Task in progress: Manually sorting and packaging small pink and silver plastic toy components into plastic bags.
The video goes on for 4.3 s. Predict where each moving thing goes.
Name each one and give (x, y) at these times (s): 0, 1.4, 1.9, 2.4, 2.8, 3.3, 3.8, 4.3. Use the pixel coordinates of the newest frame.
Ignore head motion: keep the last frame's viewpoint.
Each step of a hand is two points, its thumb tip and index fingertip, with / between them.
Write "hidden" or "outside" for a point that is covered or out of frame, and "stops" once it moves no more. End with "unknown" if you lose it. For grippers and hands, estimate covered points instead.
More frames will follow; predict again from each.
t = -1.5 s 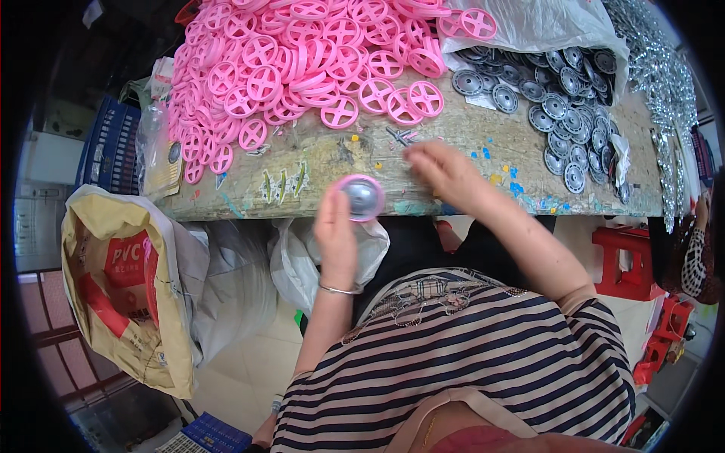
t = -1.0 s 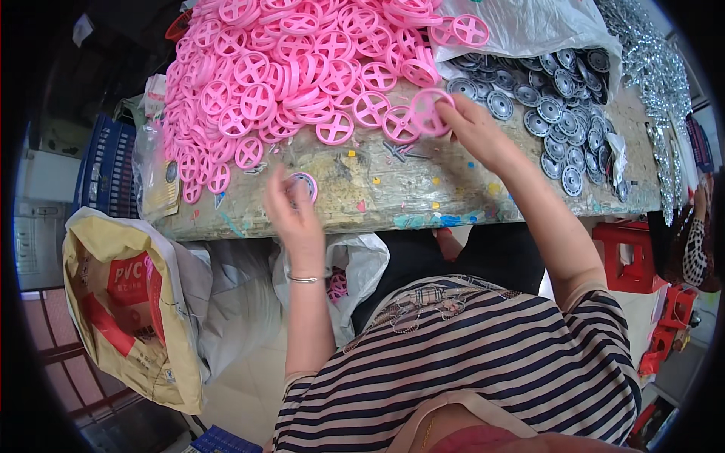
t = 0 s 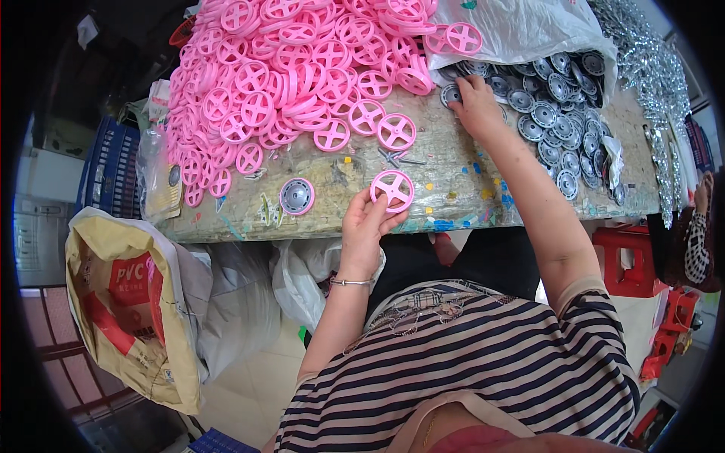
pink spoked wheel: (392, 191) (406, 201) (300, 182) stops
silver hubcap disc: (453, 96) (405, 201) (300, 182) stops
pink spoked wheel: (397, 131) (397, 131) (399, 131) (393, 191) (401, 195) (413, 201) (363, 230) (335, 293)
silver hubcap disc: hidden (491, 120) (491, 120) (490, 118) (473, 121) (413, 201) (363, 232) hidden
left hand: (381, 196)/(385, 186) (392, 208)/(391, 185) (296, 183)/(275, 170) (392, 191)/(395, 181) (389, 198)/(396, 185) (404, 206)/(404, 182) (366, 238)/(347, 210) (328, 300)/(323, 281)
right hand: (453, 104)/(460, 79) (406, 201)/(406, 188) (391, 142)/(400, 111) (480, 125)/(488, 109) (472, 123)/(473, 117) (415, 201)/(412, 187) (396, 227)/(393, 217) (393, 232)/(387, 224)

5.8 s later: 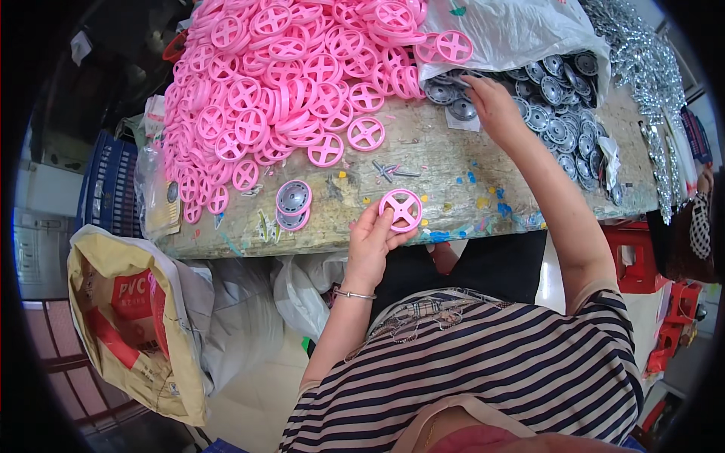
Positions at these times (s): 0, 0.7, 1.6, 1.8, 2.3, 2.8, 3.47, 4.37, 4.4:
pink spoked wheel: (400, 211) (401, 212) (408, 211) (417, 202) (421, 218) (411, 238) (344, 212) (338, 215) (338, 215)
silver hubcap disc: hidden (402, 212) (406, 212) (416, 203) (421, 221) (411, 242) (344, 212) (338, 215) (338, 215)
pink spoked wheel: (366, 134) (366, 134) (366, 134) (366, 134) (366, 134) (366, 134) (362, 135) (409, 210) (409, 209)
left hand: (386, 209)/(395, 198) (383, 217)/(391, 200) (391, 220)/(393, 200) (412, 228)/(402, 199) (409, 224)/(406, 194) (430, 244)/(417, 211) (340, 201)/(333, 185) (398, 210)/(408, 202) (397, 209)/(408, 201)
right hand: (466, 96)/(460, 83) (435, 237)/(405, 203) (411, 231)/(410, 206) (420, 214)/(416, 196) (424, 221)/(417, 212) (412, 238)/(406, 232) (368, 155)/(371, 142) (459, 108)/(465, 96) (461, 107)/(466, 96)

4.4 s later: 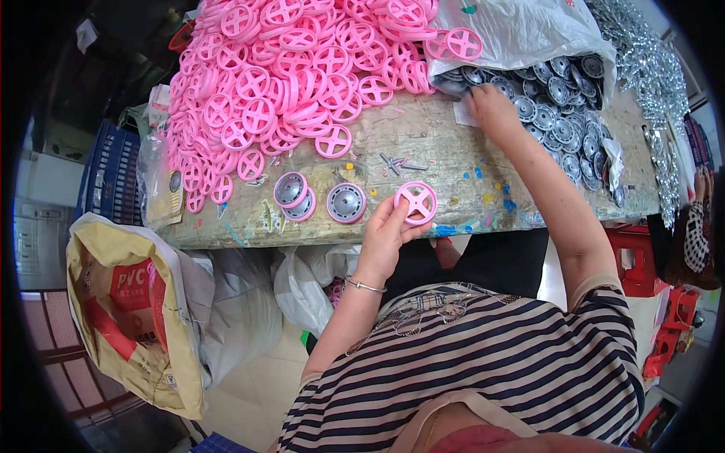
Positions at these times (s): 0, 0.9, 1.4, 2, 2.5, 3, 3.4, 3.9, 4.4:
pink spoked wheel: (415, 203) (423, 209) (348, 205) (336, 190) (336, 190) (336, 190) (336, 190) (336, 190) (330, 192)
silver hubcap disc: (471, 100) (423, 210) (348, 204) (335, 189) (335, 189) (335, 189) (335, 189) (335, 189) (330, 191)
pink spoked wheel: (333, 140) (333, 140) (333, 140) (367, 162) (424, 204) (409, 205) (415, 205) (394, 218) (334, 300)
silver hubcap disc: hidden hidden hidden hidden hidden (460, 122) (415, 205) (394, 217) (336, 298)
left hand: (403, 202)/(413, 195) (409, 213)/(417, 194) (335, 203)/(338, 189) (353, 189)/(351, 171) (406, 202)/(415, 192) (400, 205)/(404, 192) (407, 211)/(407, 187) (372, 221)/(378, 201) (323, 292)/(331, 291)
right hand: (467, 104)/(473, 93) (428, 204)/(421, 189) (377, 176)/(374, 167) (380, 177)/(383, 163) (497, 92)/(502, 74) (467, 125)/(459, 109) (421, 203)/(420, 194) (417, 199)/(410, 196) (338, 226)/(318, 179)

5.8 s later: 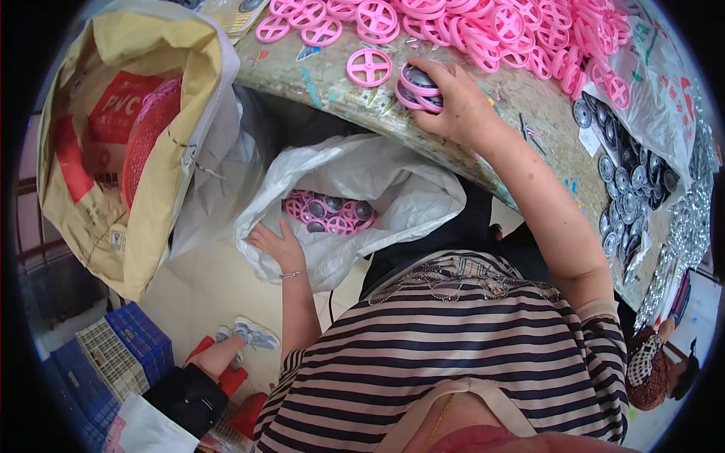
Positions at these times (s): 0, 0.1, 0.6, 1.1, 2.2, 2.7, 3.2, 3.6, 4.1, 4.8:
pink spoked wheel: (369, 67) (369, 67) (369, 67) (399, 75) (506, 174) (502, 180) (525, 176) (516, 181) (466, 188) hidden
silver hubcap disc: hidden hidden hidden hidden (580, 106) (579, 125) (516, 175) (506, 182) (455, 187) hidden
white plastic bag: (346, 206) (343, 207) (325, 214) (335, 214) (357, 216) stops
left hand: (285, 219)/(256, 218) (281, 218)/(251, 218) (269, 217)/(237, 223) (290, 214)/(281, 214) (491, 172)/(494, 158) (487, 178)/(490, 163) (511, 183)/(513, 159) (502, 179)/(507, 159) (444, 178)/(448, 161) (412, 179)/(414, 163)
right hand: (423, 109)/(415, 60) (421, 111)/(415, 64) (365, 186)/(353, 155) (401, 89)/(406, 77) (565, 114)/(584, 111) (577, 119)/(599, 111) (527, 181)/(532, 153) (515, 185)/(514, 172) (511, 188)/(500, 183) (572, 111)/(573, 115)

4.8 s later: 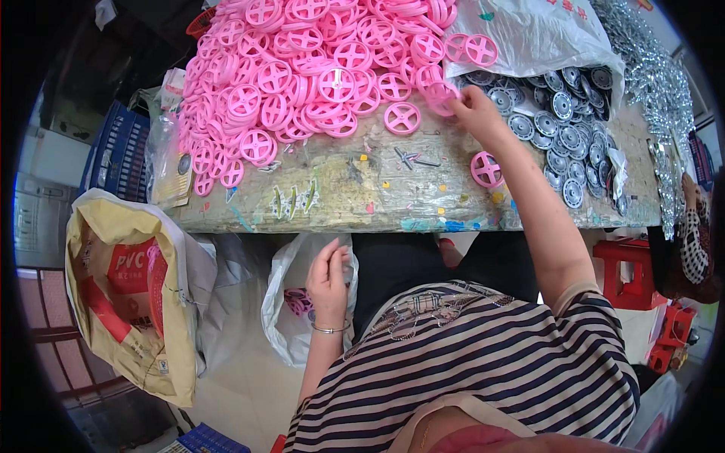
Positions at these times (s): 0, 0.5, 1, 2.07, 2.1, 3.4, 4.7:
pink spoked wheel: (443, 99) (392, 197) (399, 203) (406, 218) (401, 222) hidden hidden
silver hubcap disc: hidden (472, 106) (477, 106) (407, 220) (401, 224) hidden hidden
pink spoked wheel: (402, 118) (402, 118) (402, 118) (402, 118) (402, 118) (405, 208) (361, 247)
silver hubcap disc: hidden hidden hidden (495, 102) (495, 102) (492, 100) (360, 248)
left hand: (334, 255)/(332, 241) (379, 200)/(388, 186) (384, 203)/(393, 193) (388, 216)/(393, 200) (381, 219)/(387, 203) (391, 214)/(399, 203) (340, 245)/(343, 233)
right hand: (445, 104)/(455, 105) (430, 193)/(427, 178) (471, 111)/(479, 103) (415, 209)/(411, 199) (416, 207)/(412, 199) (481, 110)/(489, 91) (430, 168)/(427, 164)

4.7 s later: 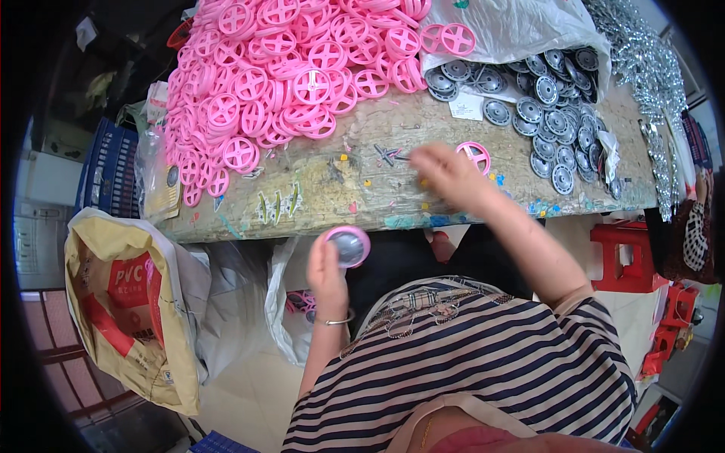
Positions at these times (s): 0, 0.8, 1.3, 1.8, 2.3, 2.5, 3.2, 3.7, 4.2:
pink spoked wheel: hidden (431, 87) (422, 183) (477, 219) (477, 219) (463, 247) (425, 213) (411, 197) (415, 206)
silver hubcap disc: (496, 112) (496, 112) (496, 112) (496, 112) (496, 112) (496, 112) (496, 112) (451, 133) (415, 208)
left hand: (329, 245)/(332, 231) (343, 251)/(343, 237) (408, 207)/(407, 188) (440, 216)/(423, 183) (432, 235)/(430, 227) (435, 238)/(436, 230) (418, 214)/(425, 205) (404, 204)/(408, 189) (405, 214)/(406, 190)
right hand: (415, 162)/(413, 158) (437, 88)/(430, 86) (446, 171)/(437, 174) (454, 154)/(454, 149) (471, 177)/(470, 169) (461, 264)/(461, 246) (486, 145)/(489, 133) (466, 130)/(461, 127) (416, 210)/(413, 196)

